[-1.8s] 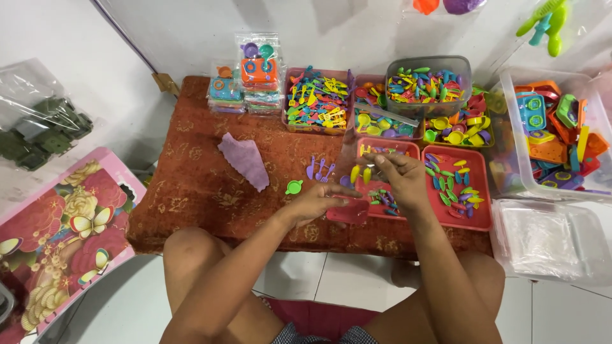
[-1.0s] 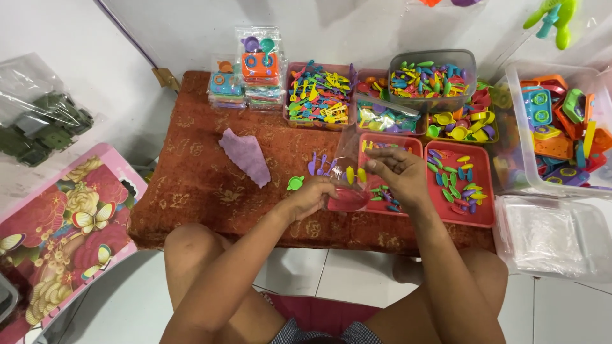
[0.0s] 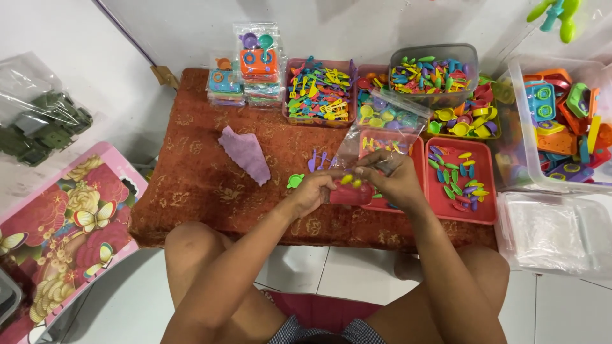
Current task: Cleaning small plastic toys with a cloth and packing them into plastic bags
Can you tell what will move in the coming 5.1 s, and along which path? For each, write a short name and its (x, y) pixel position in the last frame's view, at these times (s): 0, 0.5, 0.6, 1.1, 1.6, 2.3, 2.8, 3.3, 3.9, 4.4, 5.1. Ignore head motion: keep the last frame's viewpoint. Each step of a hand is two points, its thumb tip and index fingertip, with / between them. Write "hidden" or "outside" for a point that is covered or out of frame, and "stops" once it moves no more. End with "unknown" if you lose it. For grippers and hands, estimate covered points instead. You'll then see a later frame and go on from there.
clear plastic zip bag: (378, 143) (358, 145) (358, 145) (362, 156) (327, 145) (304, 130) (308, 132) (328, 145) (332, 151) (327, 170) (324, 161)
small red toy stove: (350, 194) (348, 190) (348, 190) (347, 192) (338, 170) (320, 159) (320, 164) (331, 183) (332, 186) hidden hidden
joined pair of yellow toy vegetables: (352, 181) (345, 181) (345, 181) (345, 188) (337, 172) (315, 164) (314, 169) (325, 186) (327, 189) hidden hidden
joined pair of teal toy vegetables: hidden hidden hidden hidden (347, 188) (348, 175) (348, 168) (358, 173) (357, 165) (341, 188) (370, 146)
left hand: (334, 187)/(350, 172) (329, 177)/(349, 165) (329, 179)/(349, 165) (332, 183)/(351, 167) (328, 173)/(333, 150) (305, 144)/(307, 143) (306, 143)/(312, 150) (323, 148)/(332, 156) (327, 157)/(334, 161) (332, 159)/(342, 143) (332, 165)/(334, 150)
right hand: (356, 177)/(360, 168) (350, 180)/(354, 166) (349, 178)/(352, 168) (350, 184)/(350, 179) (371, 154)/(370, 144) (339, 190)/(341, 181) (355, 166)/(348, 163) (362, 161)/(358, 158) (370, 151)/(361, 156) (346, 188)/(348, 181) (381, 152)/(386, 138)

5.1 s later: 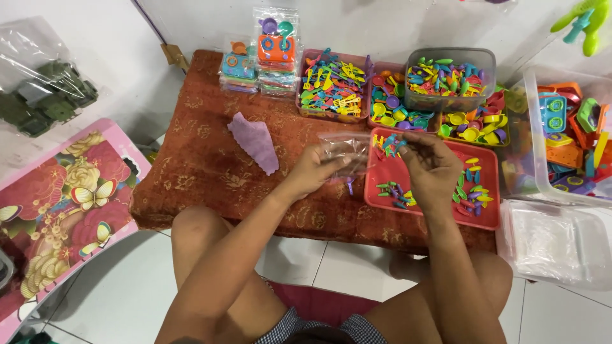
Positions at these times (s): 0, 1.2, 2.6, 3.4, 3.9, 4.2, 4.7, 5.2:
clear plastic zip bag: (342, 156) (353, 168) (351, 162) (369, 159) (390, 150) (390, 153) (379, 152) (349, 119)
small red toy stove: hidden (349, 190) (342, 185) (351, 189) (359, 196) (357, 194) (355, 190) (354, 173)
joined pair of yellow toy vegetables: hidden hidden hidden (343, 191) (352, 197) (349, 196) (351, 191) (348, 177)
joined pair of teal toy vegetables: (393, 144) (368, 154) (361, 154) (378, 147) (396, 153) (372, 168) (363, 163) (350, 143)
left hand: (351, 160)/(354, 145) (359, 172)/(366, 154) (357, 165)/(365, 144) (362, 180)/(369, 145) (363, 187)/(373, 178) (361, 186)/(370, 179) (359, 180)/(367, 169) (342, 148)/(352, 146)
right hand: (402, 152)/(409, 138) (376, 157)/(376, 153) unknown

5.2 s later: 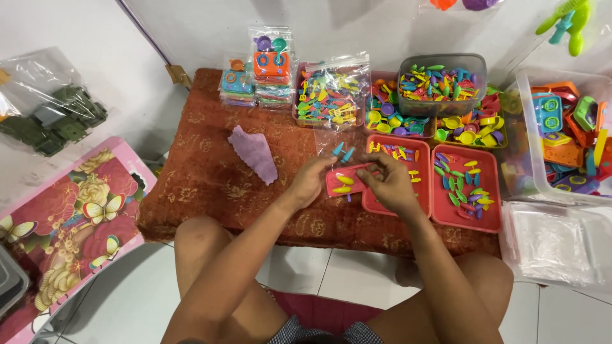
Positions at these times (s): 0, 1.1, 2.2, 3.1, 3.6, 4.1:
clear plastic zip bag: (340, 129) (347, 150) (360, 156) stops
joined pair of teal toy vegetables: (342, 152) (352, 161) (358, 167) (356, 169) (356, 176) (360, 173)
left hand: (335, 157)/(345, 154) (347, 170)/(348, 154) (350, 170)/(353, 162) (343, 160)/(349, 155) (350, 179)/(350, 156) (350, 177)/(346, 153)
right hand: (361, 174)/(363, 159) (370, 159)/(369, 161) (365, 161)/(369, 155) (348, 176)/(361, 153) (363, 166)/(364, 157) (360, 177)/(365, 158)

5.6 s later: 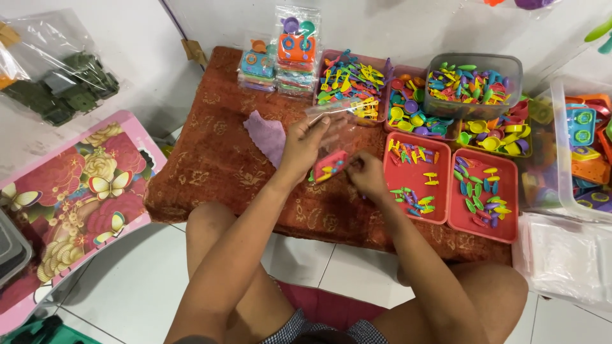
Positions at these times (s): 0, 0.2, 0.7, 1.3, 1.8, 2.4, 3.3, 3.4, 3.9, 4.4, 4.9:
clear plastic zip bag: (331, 137) (334, 127) (366, 172) (369, 168) (376, 174) (380, 183) (384, 184) (385, 183) (384, 178) (385, 183) (380, 190)
small red toy stove: (330, 167) (337, 177) (354, 201) (360, 196) (360, 198) hidden hidden hidden hidden hidden hidden
joined pair of yellow toy vegetables: (325, 173) (330, 182) (342, 204) hidden hidden hidden hidden hidden hidden hidden hidden
joined purple toy utensil set: hidden (356, 156) (378, 158) (399, 148) (433, 144) (416, 168) (392, 184) (392, 182) (389, 174) (385, 184) (399, 167)
left hand: (328, 118)/(334, 112) (332, 123)/(337, 110) (371, 164)/(378, 145) (372, 164)/(379, 152) (375, 173)/(378, 157) (384, 184)/(394, 170) (384, 189)/(390, 172) (383, 187)/(389, 171) (380, 180)/(385, 167) (386, 192)/(386, 180) (386, 200)/(390, 174)
right hand: (350, 168)/(351, 162) (371, 160)/(372, 152) (397, 160)/(402, 156) (403, 159)/(410, 156) (451, 155)/(461, 153) (437, 169)/(448, 165) (407, 176)/(406, 168) (405, 176)/(405, 164) (409, 168)/(415, 160) (393, 176)/(398, 164) (414, 163)/(420, 158)

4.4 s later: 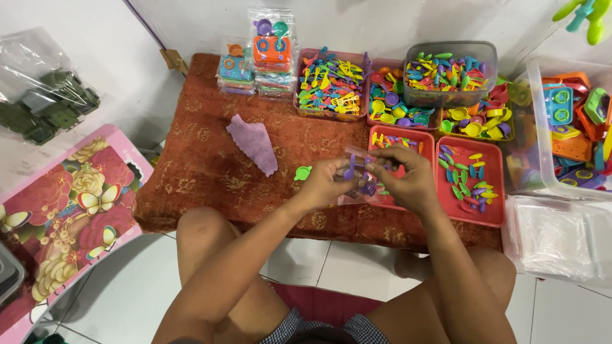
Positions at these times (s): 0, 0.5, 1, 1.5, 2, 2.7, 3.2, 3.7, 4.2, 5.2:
clear plastic zip bag: (361, 174) (358, 182) (359, 181) (361, 177) (361, 176) (345, 165) (351, 162) (355, 166) (355, 164) (371, 212)
small red toy stove: hidden hidden hidden hidden hidden (336, 194) (341, 190) (345, 190) (344, 189) (353, 263)
joined pair of yellow toy vegetables: hidden hidden hidden hidden hidden (329, 200) hidden hidden hidden (342, 266)
joined pair of teal toy vegetables: hidden hidden hidden hidden hidden (342, 197) (339, 194) (340, 192) (341, 191) (358, 267)
joined purple toy utensil set: (361, 175) (374, 157) (377, 153) (377, 157) (365, 168) (351, 165) (354, 160) (352, 166) (354, 166) (367, 206)
left hand: (364, 184)/(363, 171) (364, 191)/(367, 165) (364, 192)/(369, 163) (363, 186)/(366, 158) (363, 186)/(364, 159) (351, 166)/(351, 145) (357, 175)/(355, 147) (354, 176)/(352, 168) (353, 178)/(351, 160) (360, 232)/(370, 222)
right hand: (369, 167)/(372, 154) (388, 153)/(393, 147) (394, 148)/(399, 143) (395, 152)/(398, 146) (373, 161)/(378, 148) (370, 165)/(373, 151) (366, 163)/(371, 151) (362, 164)/(365, 152) (372, 156)/(371, 150) (397, 185)/(399, 192)

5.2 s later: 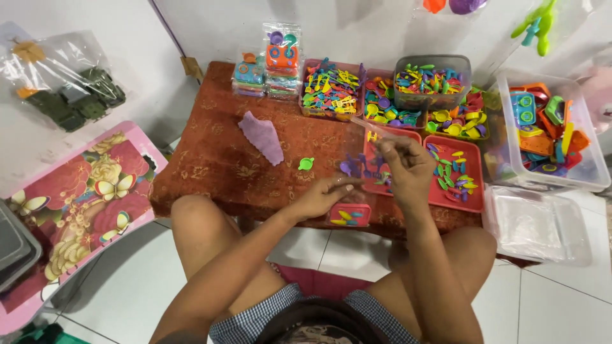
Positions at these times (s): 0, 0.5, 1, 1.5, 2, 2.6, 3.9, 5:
clear plastic zip bag: (365, 172) (363, 196) (366, 222) (357, 220) (357, 227) (356, 214) (360, 226) (356, 216)
small red toy stove: (350, 215) (349, 248) (348, 272) (346, 275) (348, 269) (347, 265) (346, 269) (341, 258)
joined pair of yellow toy vegetables: (341, 218) (340, 252) (338, 273) (338, 275) (340, 271) (337, 269) (340, 273) hidden
joined pair of teal toy vegetables: (355, 218) (355, 253) (351, 275) (351, 278) (352, 271) (350, 267) (352, 267) hidden
joined purple toy utensil set: (361, 167) (359, 204) (362, 229) (358, 232) (351, 236) (349, 236) (352, 237) (339, 250)
left hand: (355, 193)/(364, 186) (351, 222)/(360, 216) (351, 246)/(355, 236) (338, 237)/(348, 238) (352, 255)/(353, 239) (348, 257)/(349, 247) (345, 261)/(349, 252) (344, 262)/(345, 237)
right hand: (385, 143)/(387, 149) (368, 195)/(374, 192) (375, 209)/(381, 209) (374, 211)/(378, 205) (360, 220)/(367, 215) (365, 225)/(371, 210) (354, 240)/(362, 225) (359, 226)/(360, 221)

